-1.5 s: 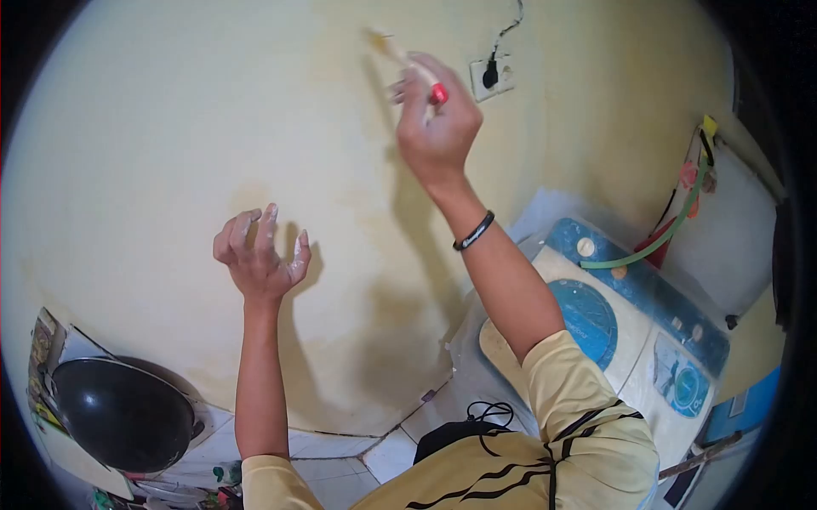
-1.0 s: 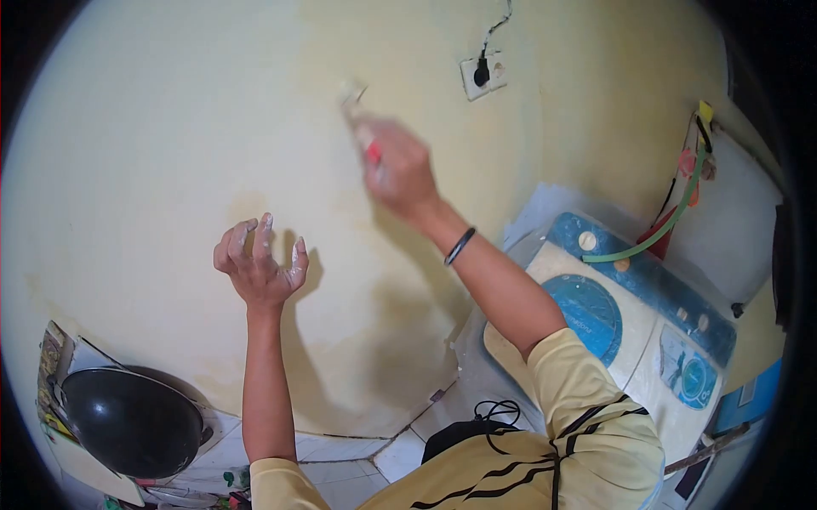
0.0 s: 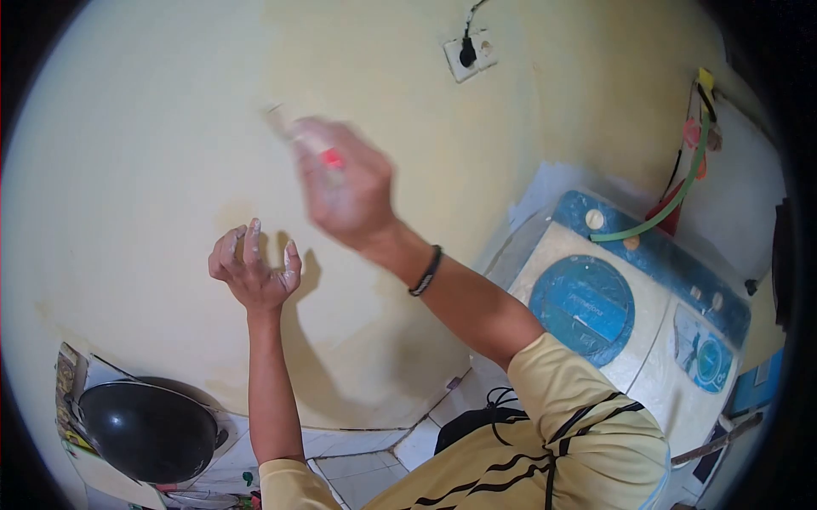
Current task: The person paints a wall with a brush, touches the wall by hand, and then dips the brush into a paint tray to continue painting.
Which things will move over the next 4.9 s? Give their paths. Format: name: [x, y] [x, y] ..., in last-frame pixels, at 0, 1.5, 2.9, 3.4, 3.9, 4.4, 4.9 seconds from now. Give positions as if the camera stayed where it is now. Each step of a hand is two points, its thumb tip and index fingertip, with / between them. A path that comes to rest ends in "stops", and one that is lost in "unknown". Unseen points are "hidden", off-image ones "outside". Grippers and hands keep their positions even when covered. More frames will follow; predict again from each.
paintbrush with red-tipped cream handle: [301, 134] [386, 209] [395, 148] [426, 109] [415, 99] [416, 127] [393, 116]
right hand: [305, 150]/[304, 126] [389, 224]/[389, 206] [394, 165]/[400, 148] [432, 119]/[434, 108] [424, 101]/[418, 98] [423, 131]/[415, 131] [414, 115]/[405, 120]

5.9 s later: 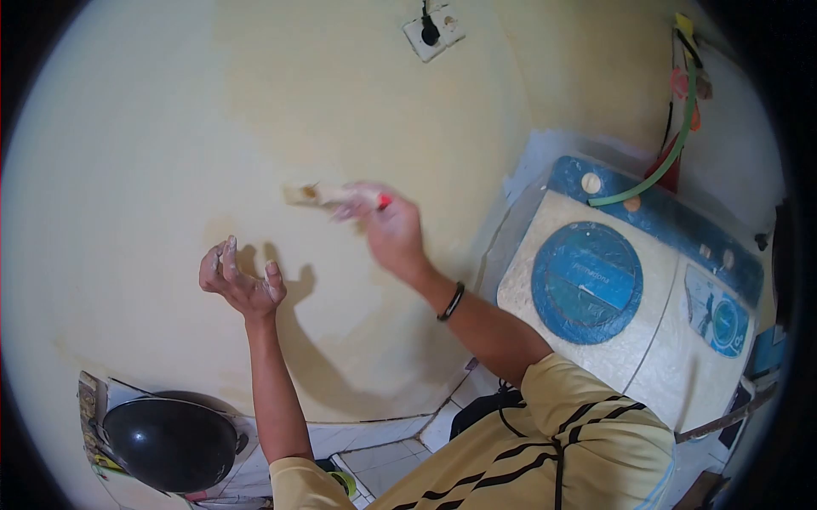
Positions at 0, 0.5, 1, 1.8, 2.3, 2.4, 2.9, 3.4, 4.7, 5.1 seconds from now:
paintbrush with red-tipped cream handle: [334, 195] [318, 213] [329, 215] [401, 180] [373, 206] [408, 187] [380, 204] [379, 221] [469, 232] [488, 247]
right hand: [357, 198]/[348, 190] [332, 221]/[326, 207] [343, 227]/[333, 212] [421, 180]/[414, 177] [396, 207]/[389, 201] [429, 185]/[422, 183] [401, 206]/[394, 199] [402, 221]/[393, 216] [480, 236]/[474, 229] [488, 253]/[487, 247]

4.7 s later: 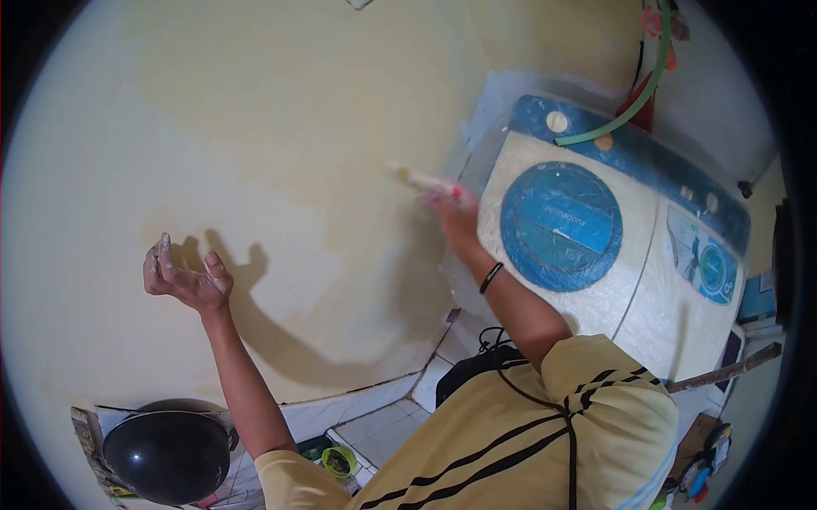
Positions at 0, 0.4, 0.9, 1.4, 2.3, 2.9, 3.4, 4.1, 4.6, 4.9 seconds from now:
paintbrush with red-tipped cream handle: [425, 182] [450, 196] [458, 189] [437, 198] [455, 169] [446, 201] [453, 194] [423, 221] [436, 212] [404, 235]
right hand: [437, 185]/[430, 179] [451, 203]/[450, 196] [458, 204]/[456, 195] [445, 198]/[444, 195] [451, 171]/[451, 171] [447, 208]/[443, 208] [456, 197]/[452, 194] [430, 229]/[426, 223] [432, 225]/[429, 222] [413, 244]/[407, 239]

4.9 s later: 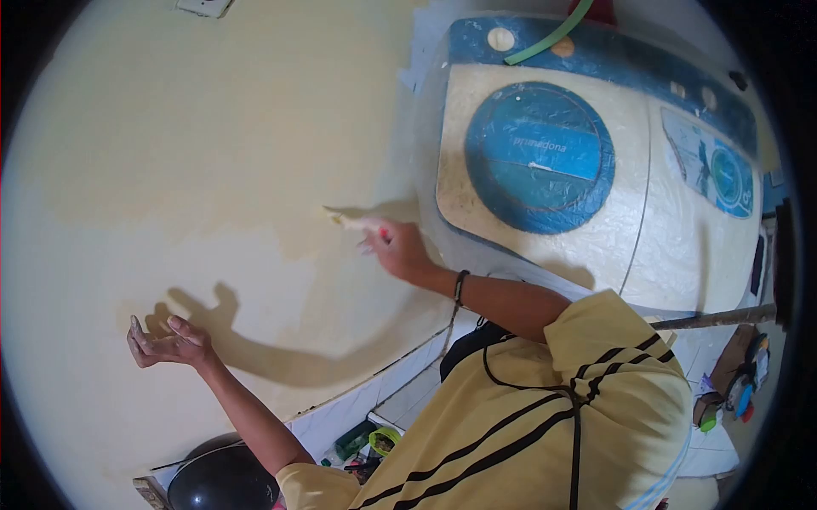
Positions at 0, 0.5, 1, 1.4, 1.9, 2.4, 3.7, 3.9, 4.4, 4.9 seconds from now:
paintbrush with red-tipped cream handle: [356, 223] [392, 162] [359, 156] [339, 126] [344, 100] [342, 79] [339, 48] [280, 15] outside outside
right hand: [368, 230]/[362, 226] [401, 170]/[400, 172] [376, 160]/[372, 159] [350, 130]/[347, 129] [357, 95]/[353, 95] [366, 68]/[358, 76] [348, 38]/[351, 46] outside/[300, 7] outside outside

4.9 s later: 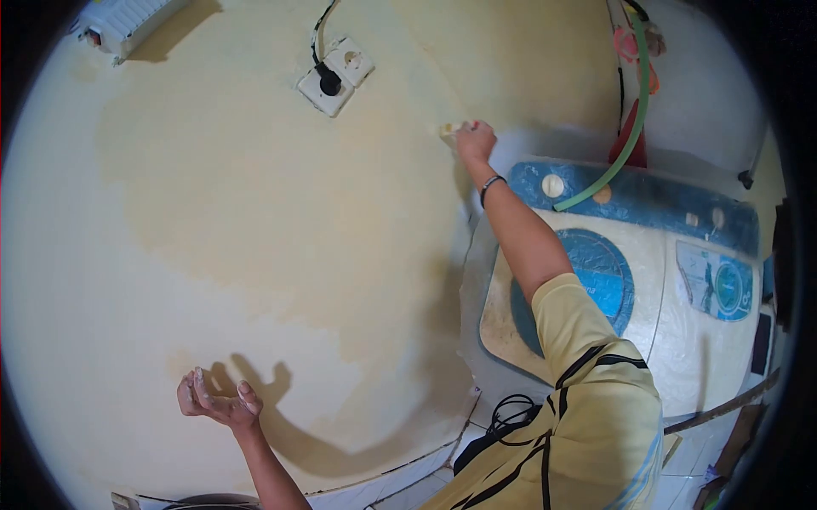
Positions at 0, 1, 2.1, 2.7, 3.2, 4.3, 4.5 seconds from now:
paintbrush with red-tipped cream handle: [457, 130] [422, 78] [377, 139] [401, 105] [350, 124] [293, 84] [286, 62]
right hand: [462, 119]/[468, 130] [431, 79]/[431, 85] [391, 136]/[384, 131] [407, 110]/[401, 100] [370, 119]/[363, 115] [299, 88]/[300, 76] [297, 59]/[295, 53]

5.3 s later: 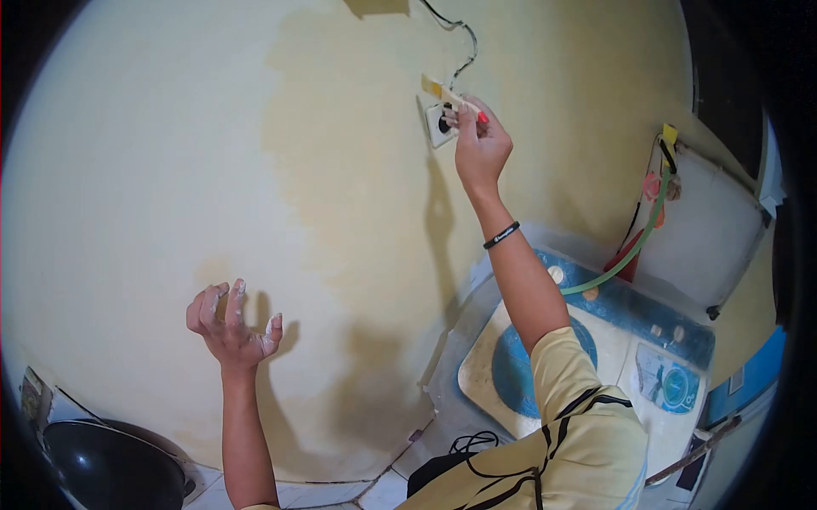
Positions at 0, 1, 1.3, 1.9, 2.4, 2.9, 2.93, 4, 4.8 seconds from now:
paintbrush with red-tipped cream handle: [453, 99] [346, 119] [371, 78] [362, 99] [433, 346] [443, 379] [444, 373] [327, 462] [298, 477]
left hand: [274, 311]/[238, 284] [272, 309]/[237, 282] [272, 307]/[236, 280] [271, 310]/[241, 283] [292, 429]/[273, 421] [342, 476]/[329, 468] [343, 479]/[330, 471] outside outside
right hand: [464, 106]/[464, 99] [360, 129]/[358, 113] [380, 90]/[374, 72] [378, 130]/[371, 103] [447, 353]/[445, 343] [468, 381]/[460, 379] [469, 377]/[460, 376] [337, 459]/[331, 454] [305, 479]/[297, 475]

